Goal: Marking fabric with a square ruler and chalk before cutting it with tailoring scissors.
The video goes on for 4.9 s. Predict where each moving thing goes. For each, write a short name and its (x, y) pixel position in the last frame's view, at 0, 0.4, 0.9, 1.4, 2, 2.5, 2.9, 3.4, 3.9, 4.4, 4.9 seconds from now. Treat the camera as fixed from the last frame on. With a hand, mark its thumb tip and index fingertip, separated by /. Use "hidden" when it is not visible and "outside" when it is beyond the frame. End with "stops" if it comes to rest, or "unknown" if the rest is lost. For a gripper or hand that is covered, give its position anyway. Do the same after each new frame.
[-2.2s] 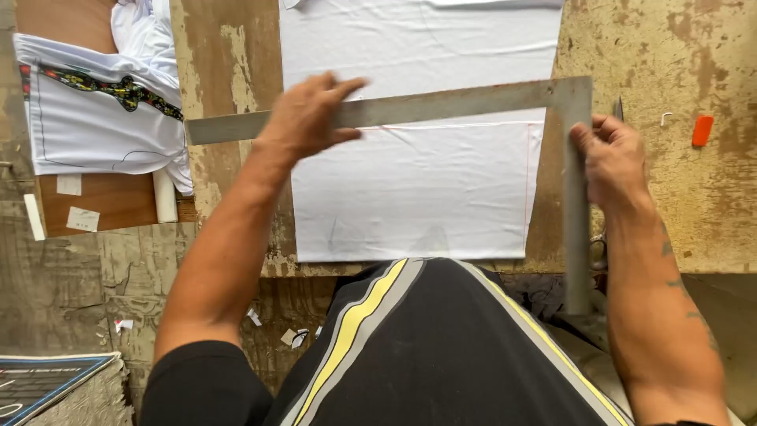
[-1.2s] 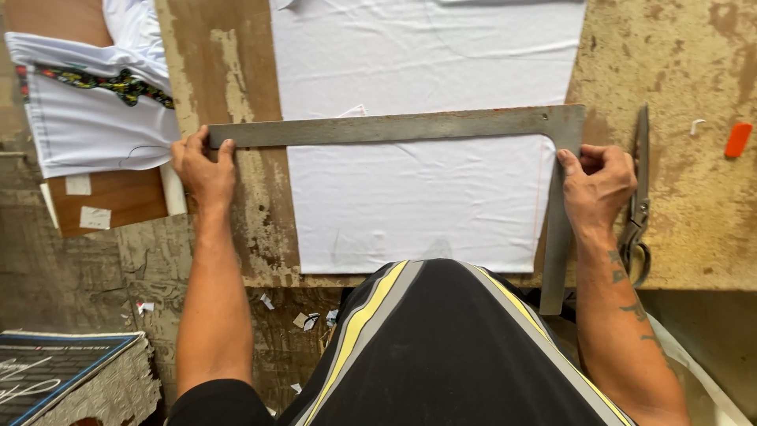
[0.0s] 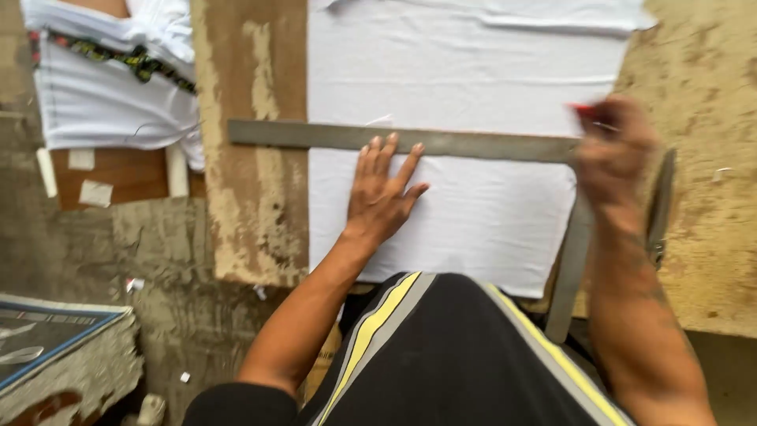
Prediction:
metal L-shaped square ruler: (455, 144) (472, 142) (462, 145) (475, 143) (488, 127) (371, 83) (369, 73) stops
red-orange tailor's chalk: (583, 114) (384, 122) (735, 148) hidden hidden (440, 169) (432, 180) (434, 176) (432, 175) (393, 88) (380, 89)
left hand: (427, 182)/(419, 147) (428, 182)/(416, 155) (422, 185)/(418, 148) (426, 189)/(419, 146) (420, 157)/(413, 84) (321, 160)/(332, 126) (327, 122)/(339, 100) (329, 119)/(342, 91) stops
right hand: (575, 108)/(590, 113) (398, 125)/(389, 121) (745, 157)/(742, 124) (582, 162)/(617, 183) (534, 12)/(530, 41) (423, 162)/(444, 148) (431, 182)/(437, 174) (435, 177)/(439, 175) (433, 176)/(436, 175) (400, 96)/(408, 98) (388, 100)/(397, 109)

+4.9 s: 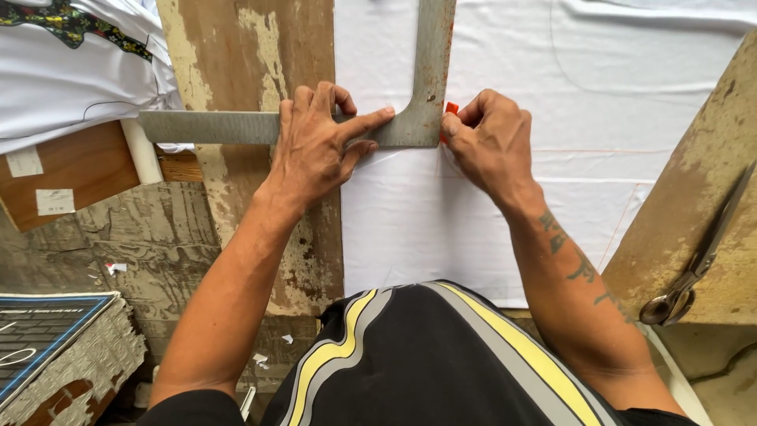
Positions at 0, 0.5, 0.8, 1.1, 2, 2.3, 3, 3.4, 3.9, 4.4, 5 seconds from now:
metal L-shaped square ruler: (429, 80) (430, 64) (430, 65) (428, 64) (409, 79) (325, 135) (315, 114) (312, 114) (313, 112) (314, 111) (308, 111)
red-orange tailor's chalk: (451, 115) (453, 63) (455, 22) hidden hidden hidden hidden hidden hidden hidden hidden
left hand: (371, 141)/(390, 110) (369, 140)/(388, 109) (370, 141)/(387, 107) (370, 140)/(387, 107) (268, 144)/(247, 117) (267, 188)/(244, 148) (255, 161)/(240, 123) (251, 163)/(242, 123) (252, 154)/(241, 123) (252, 156)/(244, 126) (249, 154)/(241, 120)

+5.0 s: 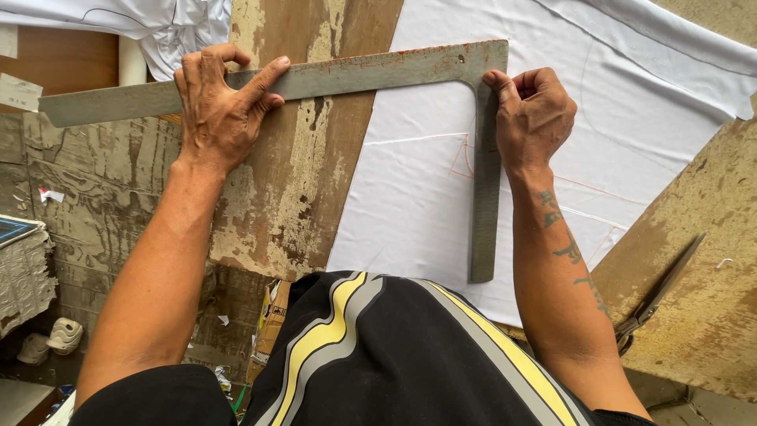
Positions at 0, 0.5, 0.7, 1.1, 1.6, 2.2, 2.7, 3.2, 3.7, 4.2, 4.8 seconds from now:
metal L-shaped square ruler: (349, 75) (342, 77) (336, 80) (338, 77) (369, 72) outside outside outside stops
red-orange tailor's chalk: hidden (557, 32) (431, 27) (400, 56) (725, 204) hidden hidden (723, 263) (553, 154) (538, 152) (536, 154)
left hand: (282, 95)/(284, 59) (448, 136)/(440, 83) (464, 137)/(450, 78) (456, 140)/(442, 82) (361, 105)/(332, 16) (655, 198)/(644, 252) (519, 286)/(540, 240) (489, 210)/(480, 175) (573, 201)/(579, 176) (585, 201)/(590, 177) (589, 202)/(592, 184)
right hand: (490, 66)/(512, 96) (547, 25)/(552, 6) (433, 29)/(428, 19) (409, 45)/(396, 49) (705, 211)/(723, 197) (534, 288)/(557, 275) (689, 310)/(729, 302) (739, 274)/(718, 251) (560, 155)/(558, 146) (545, 155)/(551, 148) (542, 159)/(555, 150)

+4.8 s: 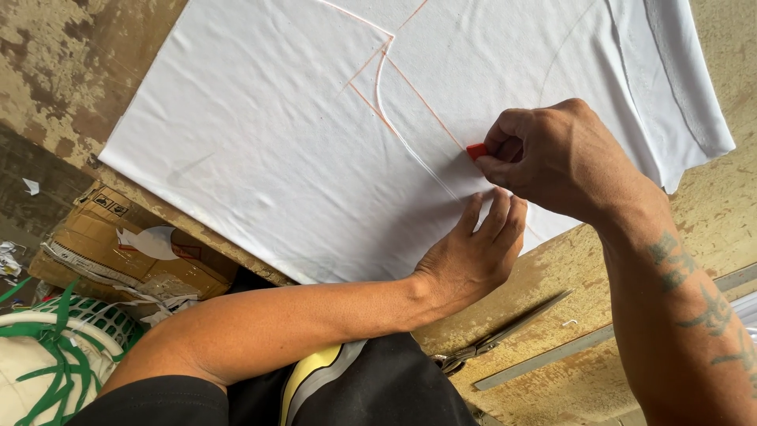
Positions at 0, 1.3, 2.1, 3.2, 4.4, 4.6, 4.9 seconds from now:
red-orange tailor's chalk: (477, 151) hidden (514, 175) (481, 140) (500, 11) (469, 90) outside
left hand: (503, 233)/(514, 215) (475, 154)/(495, 123) (518, 252)/(533, 225) (536, 242)/(533, 237) (541, 250)/(539, 236) stops

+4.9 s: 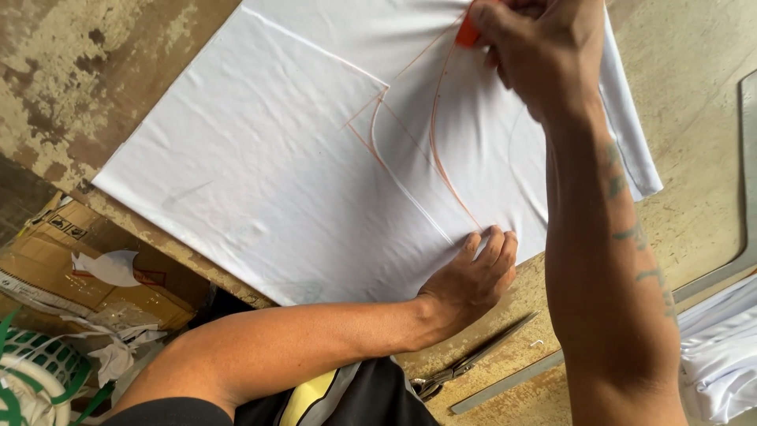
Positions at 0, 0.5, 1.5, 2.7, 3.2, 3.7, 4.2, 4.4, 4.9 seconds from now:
red-orange tailor's chalk: (470, 26) (588, 297) (553, 358) stops
large metal tailoring scissors: (464, 364) (464, 364) (521, 360) (529, 281) (504, 258) (475, 249) (444, 246) (423, 232) (405, 205)
left hand: (503, 268)/(499, 257) (424, 290)/(443, 276) (378, 336)/(406, 306) (381, 332)/(404, 299) (381, 334)/(403, 296) (382, 348)/(398, 302) (298, 85)/(304, 40) (302, 18)/outside unknown
right hand: (484, 12)/(487, 39) (598, 284)/(587, 290) (498, 399)/(521, 362) (540, 338)/(530, 271) (510, 319)/(511, 253) (462, 317)/(487, 252) (397, 307)/(452, 258) (374, 291)/(431, 245) (350, 256)/(411, 218)

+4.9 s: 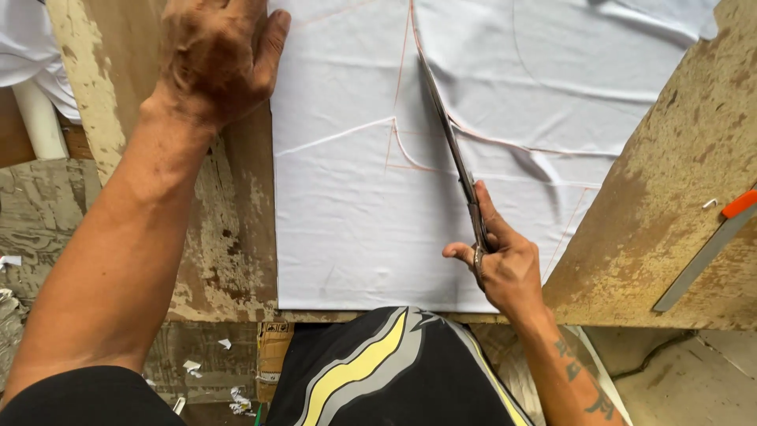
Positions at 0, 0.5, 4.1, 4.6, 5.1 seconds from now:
large metal tailoring scissors: (465, 183) (439, 167) (530, 324) hidden hidden
right hand: (450, 250)/(478, 187) (412, 232)/(453, 169) (509, 359)/(528, 329) unknown

